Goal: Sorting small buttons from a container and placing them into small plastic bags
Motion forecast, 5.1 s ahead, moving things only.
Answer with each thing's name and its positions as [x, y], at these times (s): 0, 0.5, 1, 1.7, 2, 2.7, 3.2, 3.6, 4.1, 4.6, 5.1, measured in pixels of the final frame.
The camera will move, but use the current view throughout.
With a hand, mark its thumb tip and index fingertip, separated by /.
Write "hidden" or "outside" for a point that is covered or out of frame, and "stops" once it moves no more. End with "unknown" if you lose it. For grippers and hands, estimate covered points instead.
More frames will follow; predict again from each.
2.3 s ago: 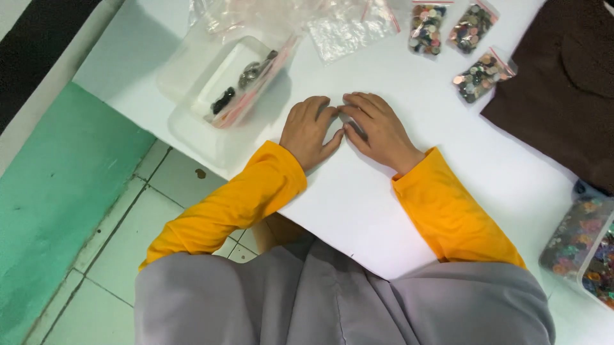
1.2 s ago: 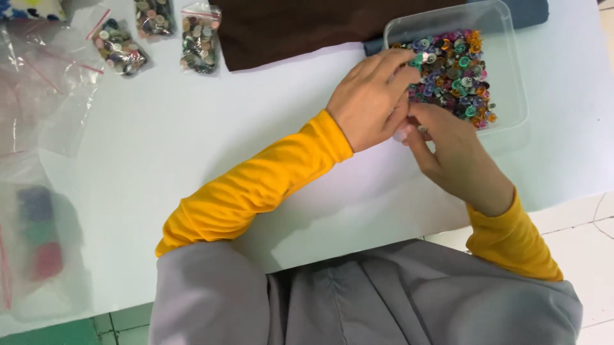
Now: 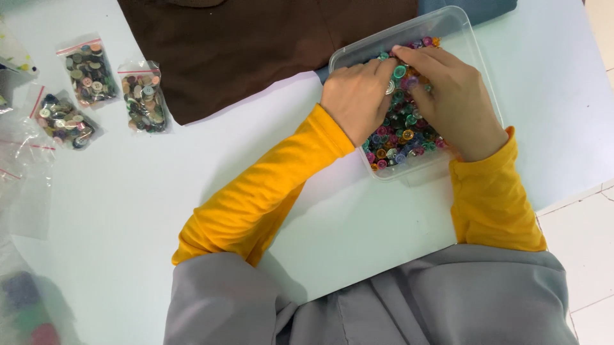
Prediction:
small pink button: hidden hidden hidden hidden hidden [377, 78] [241, 157] [228, 152] stops
left hand: [381, 92]/[391, 63] [360, 88]/[371, 73] [375, 113]/[373, 95] [368, 99]/[375, 86] [373, 97]/[371, 93] [384, 80]/[384, 72] [240, 162]/[239, 158] [225, 163]/[223, 150] [230, 167]/[228, 155] [228, 166]/[226, 155] [230, 178]/[218, 159]
right hand: [423, 79]/[397, 49] [417, 64]/[413, 51] [400, 111]/[394, 105] [421, 69]/[403, 63] [407, 80]/[398, 70] [430, 60]/[426, 59] [263, 196]/[256, 199] [248, 150]/[239, 144] [248, 152]/[239, 147] [252, 153]/[245, 150] [254, 165]/[246, 157]

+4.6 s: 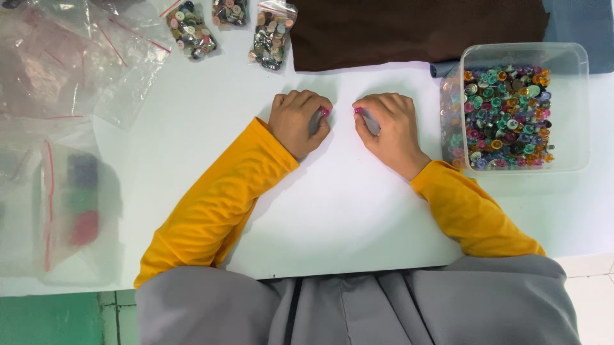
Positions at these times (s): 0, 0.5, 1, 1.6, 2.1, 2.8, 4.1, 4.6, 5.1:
small pink button: hidden hidden hidden hidden hidden hidden [426, 133] [286, 117] [287, 112]
left hand: [325, 120]/[328, 109] [328, 129]/[328, 107] [488, 135]/[496, 108] [467, 84]/[476, 89] [494, 86]/[518, 78] [470, 96]/[477, 92] [349, 94]/[368, 87] [262, 114]/[271, 104] [260, 118]/[265, 106]
right hand: [356, 113]/[353, 107] [362, 122]/[362, 110] [498, 125]/[527, 76] [511, 108]/[514, 81] [555, 77]/[554, 60] [517, 98]/[519, 89] [433, 140]/[432, 135] [283, 116]/[281, 112] [307, 106]/[302, 93]

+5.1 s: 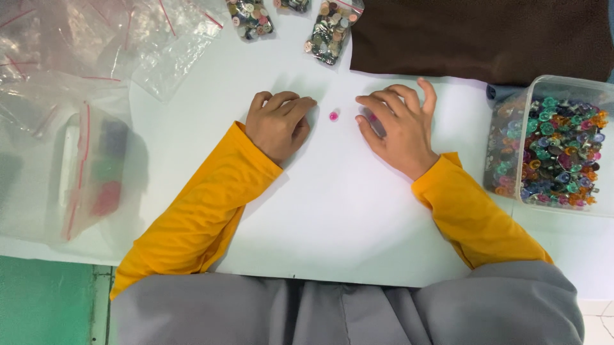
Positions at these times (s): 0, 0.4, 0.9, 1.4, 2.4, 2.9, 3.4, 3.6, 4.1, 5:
small pink button: hidden hidden hidden hidden hidden hidden hidden hidden [557, 152] [569, 173]
left hand: [304, 116]/[312, 105] [303, 116]/[306, 108] [320, 121]/[319, 104] [307, 114]/[308, 100] [562, 174]/[582, 161] [527, 124]/[549, 116] [536, 113]/[561, 109] [528, 126]/[577, 108] [498, 131]/[511, 139] [529, 157]/[536, 151]
right hand: [358, 114]/[357, 99] [373, 117]/[372, 110] [400, 121]/[404, 107] [417, 120]/[417, 113] [581, 165]/[608, 134] [558, 159]/[580, 124] [612, 128]/outside outside [573, 162]/[567, 152] [600, 171]/outside

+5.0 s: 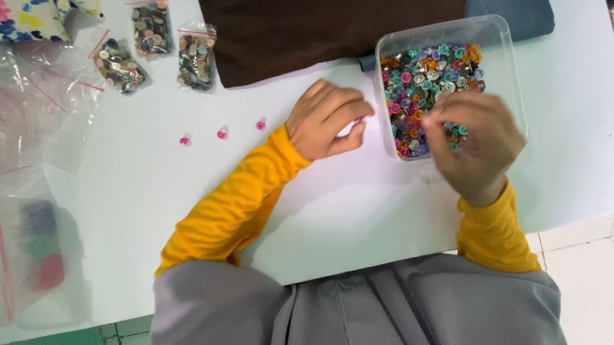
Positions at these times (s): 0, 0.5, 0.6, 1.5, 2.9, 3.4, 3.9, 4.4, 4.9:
small pink button: [359, 120] [260, 154] [259, 148] [262, 136] stops
small pink button: [425, 119] [308, 132] [309, 124] stops
small pink button: hidden hidden hidden hidden hidden [413, 86] [286, 121] [174, 150] [186, 148]
small pink button: hidden hidden hidden hidden hidden hidden [310, 150] [221, 152] [228, 140]
left hand: [363, 119]/[368, 111] [260, 156]/[261, 148] [259, 152]/[262, 144] [267, 137]/[261, 119] [393, 91]/[401, 92] [412, 90]/[412, 76] [264, 114]/[267, 103] [177, 151]/[170, 148] [188, 150]/[165, 133]
right hand: [426, 111]/[437, 118] [296, 138]/[298, 132] [298, 130]/[302, 124] [293, 128]/[291, 115] [422, 109]/[418, 98] [430, 80]/[432, 81] [299, 156]/[285, 156] [205, 157]/[204, 159] [205, 152]/[195, 138]

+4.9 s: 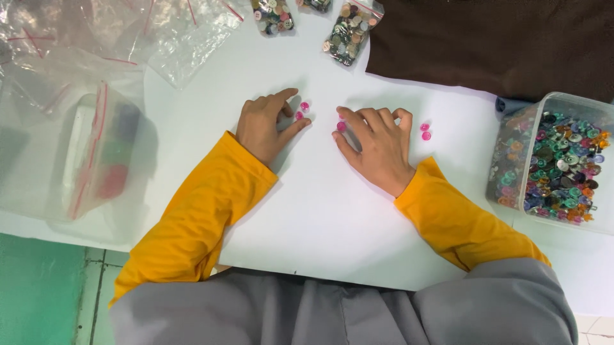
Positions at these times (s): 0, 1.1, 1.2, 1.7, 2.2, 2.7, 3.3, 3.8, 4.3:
left hand: [307, 119]/[296, 93] [310, 127]/[301, 100] [315, 125]/[307, 99] [553, 190]/[588, 165] [514, 179]/[564, 135] [534, 151]/[541, 139] [558, 136]/[578, 132] [581, 149]/[592, 129] [551, 150]/[564, 148]
right hand: [336, 130]/[339, 113] [361, 138]/[373, 122] [375, 139]/[386, 124] [562, 183]/outside [545, 183]/[579, 143] [565, 171]/[591, 142] outside outside [575, 168]/[580, 156]

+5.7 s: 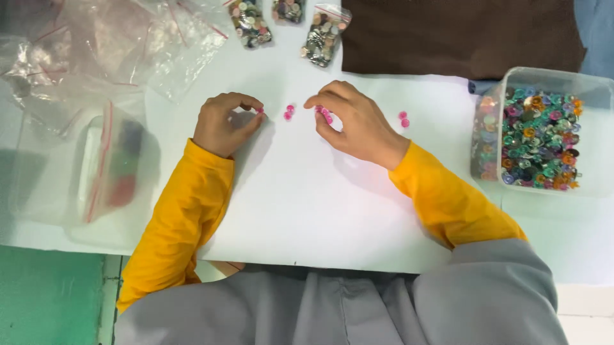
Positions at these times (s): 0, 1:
small pink button: [319, 108] [235, 116]
left hand: [261, 112]/[260, 106] [215, 99]/[204, 78]
right hand: [319, 112]/[311, 107] [235, 97]/[230, 83]

